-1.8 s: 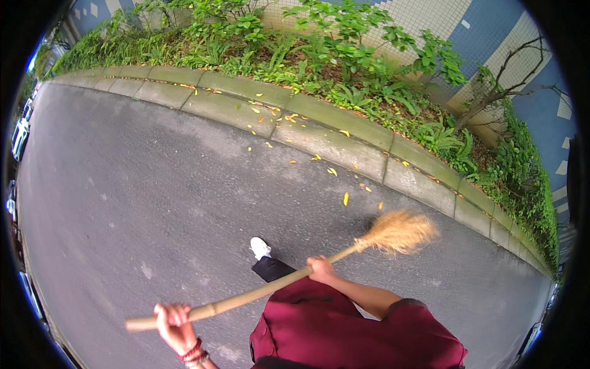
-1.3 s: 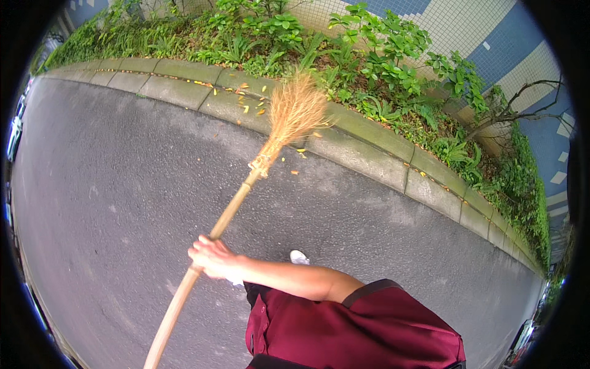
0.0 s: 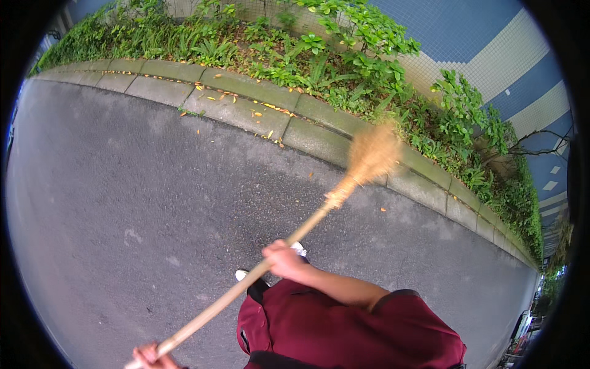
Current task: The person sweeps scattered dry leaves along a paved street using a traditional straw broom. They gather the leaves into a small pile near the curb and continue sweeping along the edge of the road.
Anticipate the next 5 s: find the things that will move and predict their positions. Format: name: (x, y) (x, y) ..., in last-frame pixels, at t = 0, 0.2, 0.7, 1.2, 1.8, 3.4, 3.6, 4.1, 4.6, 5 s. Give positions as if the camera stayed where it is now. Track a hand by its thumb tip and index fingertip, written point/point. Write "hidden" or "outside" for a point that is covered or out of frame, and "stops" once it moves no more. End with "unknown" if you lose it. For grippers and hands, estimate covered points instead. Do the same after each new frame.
straw broom with bamboo handle: (300, 233) (302, 257) (165, 216) (175, 199) (88, 128) (56, 106) (62, 102) (50, 102) (48, 108) (43, 107)
dry yellow leaves: (244, 109) (244, 109) (186, 110) (121, 100) (68, 72) (125, 89) (125, 89) (53, 71) (49, 80) (45, 81)
left hand: (140, 350)/(147, 355) (192, 295)/(197, 298) unknown
right hand: (273, 262)/(273, 258) (321, 250)/(322, 246) (166, 243)/(166, 238) (204, 197)/(205, 200) (96, 154)/(97, 151) (70, 112)/(70, 111) (80, 108)/(81, 107) (39, 117)/(39, 115) (60, 119)/(60, 117) (41, 120)/(41, 117)

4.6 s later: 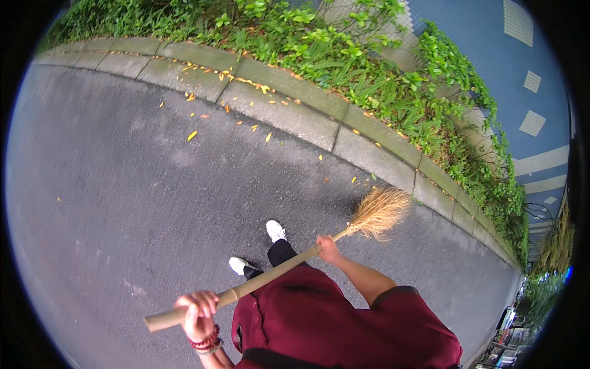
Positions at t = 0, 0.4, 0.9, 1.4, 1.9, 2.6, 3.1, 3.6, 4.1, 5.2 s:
straw broom with bamboo handle: (312, 252) (194, 220) (205, 215) (128, 147) (68, 127) (41, 111) (45, 95) (50, 75) (38, 89) hidden
dry yellow leaves: (226, 103) (188, 100) (193, 91) (193, 91) (193, 91) (58, 63) (61, 59) (60, 49) (58, 65) (58, 65)
right hand: (312, 247)/(315, 244) (183, 253)/(177, 246) (202, 228)/(202, 225) (151, 172)/(151, 168) (59, 162)/(58, 158) (40, 135)/(39, 131) (56, 104)/(55, 103) (56, 87)/(57, 87) (28, 107)/(27, 105) (33, 87)/(33, 86)

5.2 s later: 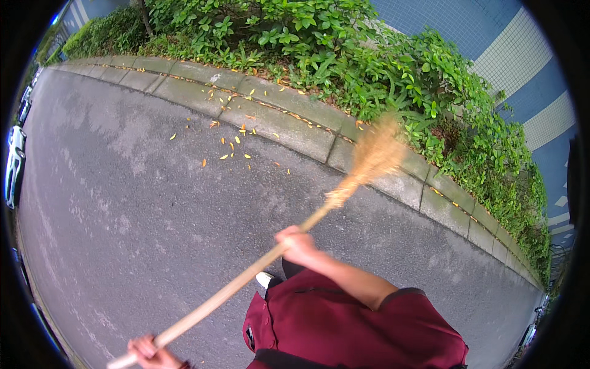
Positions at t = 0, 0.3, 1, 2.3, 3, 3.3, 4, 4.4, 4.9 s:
straw broom with bamboo handle: (302, 228) (299, 203) (138, 164) (97, 121) (79, 117) (81, 118) (122, 131) (111, 101) (68, 115)
dry yellow leaves: (232, 129) (232, 129) (170, 89) (107, 85) (85, 72) (81, 71) (95, 52) (95, 52) (65, 73)
left hand: (129, 344)/(137, 350) (219, 221)/(218, 220) unknown
right hand: (281, 245)/(280, 243) (314, 201)/(320, 202) (96, 205)/(94, 200) (87, 140)/(88, 139) (74, 137)/(74, 133) (65, 138)/(65, 134) (157, 153)/(157, 151) (113, 120)/(114, 114) (57, 139)/(56, 135)

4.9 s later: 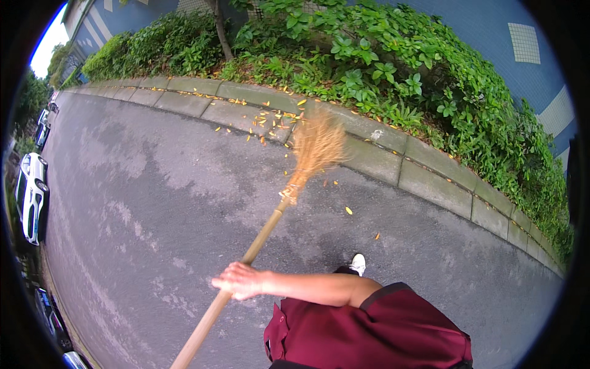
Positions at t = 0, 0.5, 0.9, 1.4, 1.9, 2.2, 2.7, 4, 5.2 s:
straw broom with bamboo handle: (263, 237) (215, 244) (146, 157) (156, 141) (131, 119) (114, 129) (122, 122) (85, 125) (83, 105)
dry yellow leaves: (269, 125) (239, 121) (164, 84) (140, 86) (121, 71) (115, 81) (108, 86) (81, 92) (88, 85)
left hand: outside (90, 236)/(94, 246) (46, 249)/(51, 255) (97, 162)/(97, 167) (63, 159)/(65, 162) (44, 178)/(46, 179) (92, 124)/(92, 125) (43, 150)/(43, 149) (51, 124)/(53, 125)
right hand: (233, 290)/(228, 284) (238, 257)/(241, 254) (140, 189)/(138, 185) (185, 151)/(187, 150) (132, 139)/(132, 137) (100, 148)/(99, 146) (149, 129)/(149, 127) (82, 140)/(84, 139) (81, 117)/(82, 116)

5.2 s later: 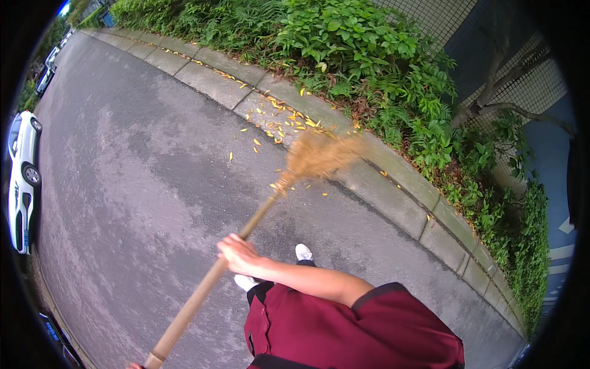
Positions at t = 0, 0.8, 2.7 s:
straw broom with bamboo handle: (249, 228) (145, 171) (134, 112)
dry yellow leaves: (281, 125) (190, 101) (190, 101)
left hand: outside (55, 191)/(57, 197) (83, 107)/(83, 110)
right hand: (225, 256)/(226, 251) (162, 185)/(166, 184) (174, 128)/(176, 126)

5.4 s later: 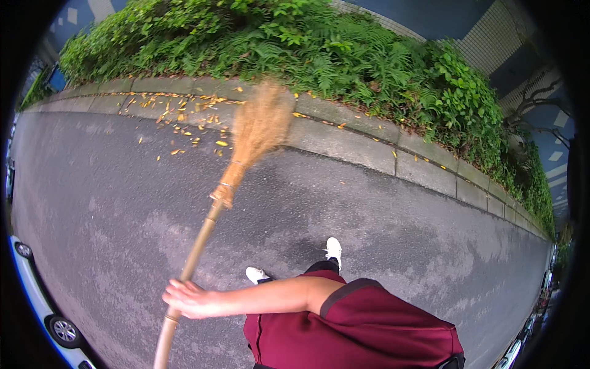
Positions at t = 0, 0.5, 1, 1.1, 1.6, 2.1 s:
straw broom with bamboo handle: (205, 234) (427, 196) (372, 195) (327, 204) (243, 231) (142, 176)
dry yellow leaves: (184, 118) (187, 117) (187, 117) (187, 117) (187, 117) (124, 105)
right hand: (188, 305)/(176, 298) (414, 195)/(414, 195) (336, 222)/(335, 221) (293, 248)/(289, 245) (209, 284)/(208, 279) (154, 201)/(154, 197)

